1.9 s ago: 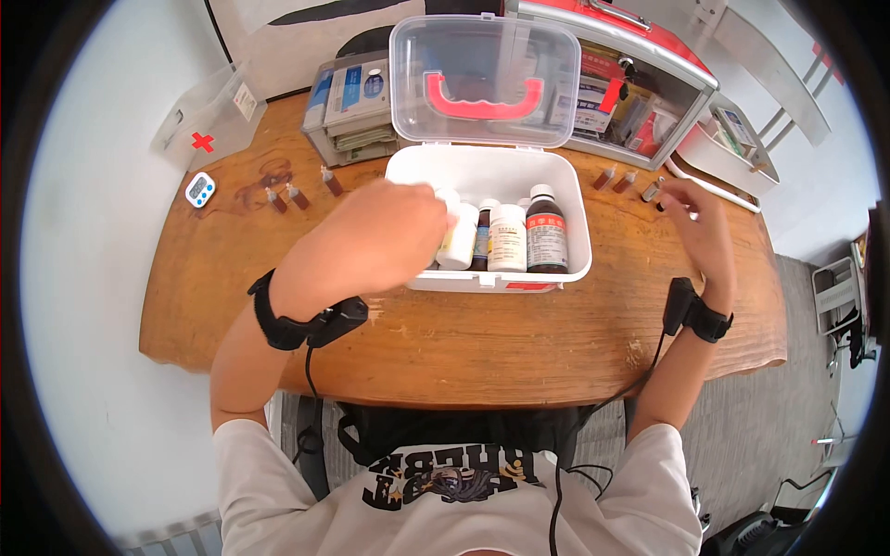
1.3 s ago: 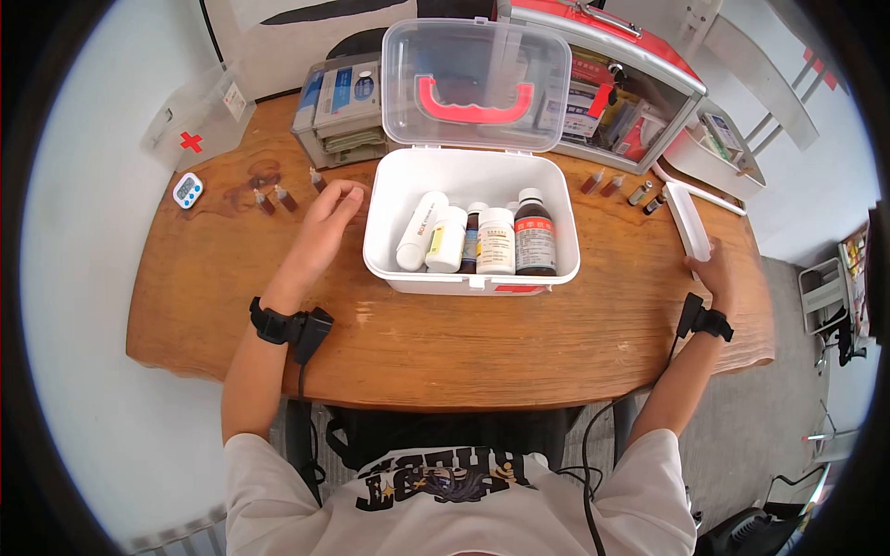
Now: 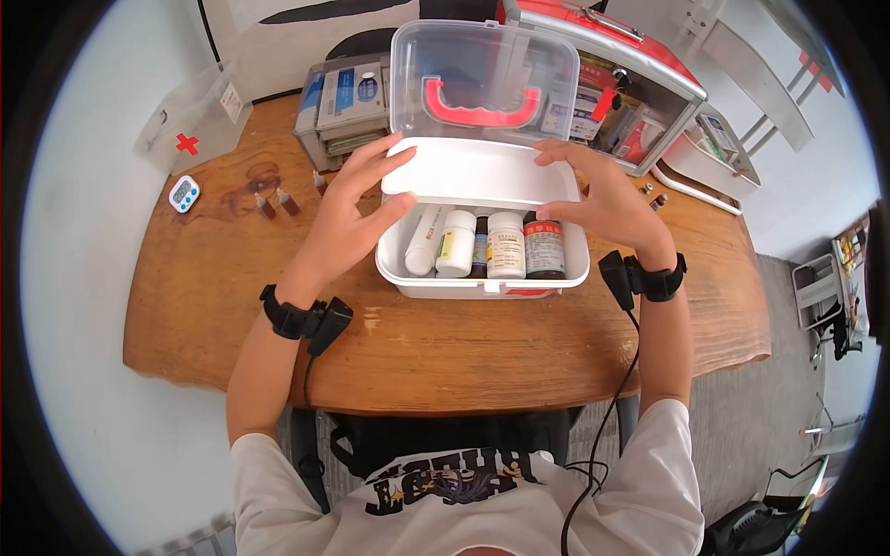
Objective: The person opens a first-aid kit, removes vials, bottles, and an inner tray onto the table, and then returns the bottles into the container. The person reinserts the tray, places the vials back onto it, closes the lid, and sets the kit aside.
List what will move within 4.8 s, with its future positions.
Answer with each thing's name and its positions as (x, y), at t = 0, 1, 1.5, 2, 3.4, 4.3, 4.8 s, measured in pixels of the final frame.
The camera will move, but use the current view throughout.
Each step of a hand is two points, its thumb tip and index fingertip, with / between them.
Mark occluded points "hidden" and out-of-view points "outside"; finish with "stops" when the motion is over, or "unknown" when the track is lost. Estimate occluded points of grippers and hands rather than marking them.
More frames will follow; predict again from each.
small brown dropper vial: (264, 206) (264, 206) (264, 206) (264, 206) (408, 177) (402, 183) (402, 183)
small dark bottle with blue label: (658, 202) (658, 202) (656, 203) (654, 203) (553, 180) (555, 192) (555, 192)
small dark bottle with green label: (645, 190) (645, 190) (645, 190) (645, 190) (645, 190) (641, 196) (574, 172)
left hand: (412, 201)/(415, 153) (417, 198)/(410, 149) (364, 179)/(361, 140) (250, 200)/(230, 178) (417, 175)/(420, 153) (292, 208)/(279, 177) (295, 182)/(289, 171)
right hand: (543, 211)/(543, 162) (562, 211)/(553, 170) (653, 177)/(651, 160) (658, 198)/(660, 195) (553, 180)/(553, 157) (637, 191)/(638, 185) (576, 161)/(580, 135)

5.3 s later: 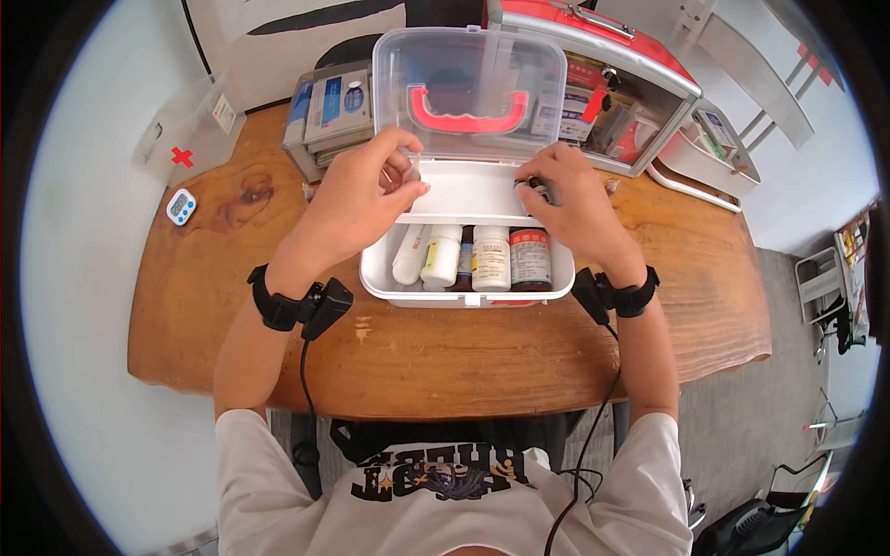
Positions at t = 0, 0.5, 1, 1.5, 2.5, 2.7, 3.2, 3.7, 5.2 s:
small brown dropper vial: (412, 175) (413, 185) (411, 195) stops
small brown dropper vial: (309, 193) (309, 193) (309, 193) (303, 195) (429, 188) (425, 196) (425, 196) (425, 196) hidden
small brown dropper vial: (612, 186) (612, 186) (612, 186) (608, 179) (512, 200) (512, 199) (512, 199) hidden hidden
small brown dropper vial: (586, 188) (586, 188) (586, 188) (586, 188) (586, 188) (586, 188) (595, 167) (497, 198) hidden
left hand: (421, 191)/(415, 157) (411, 184)/(422, 142) (291, 200)/(270, 171) (318, 200)/(313, 187) (429, 198)/(435, 175) (408, 182)/(408, 165) (357, 181)/(372, 181) (358, 179)/(376, 181) (311, 188)/(367, 146)
right hand: (525, 192)/(523, 168) (592, 168)/(603, 147) (610, 195)/(611, 179) (613, 168)/(623, 156) (516, 198)/(515, 190) (593, 168)/(591, 157) (598, 163)/(599, 156) (492, 185)/(486, 162) (593, 237)/(583, 167)

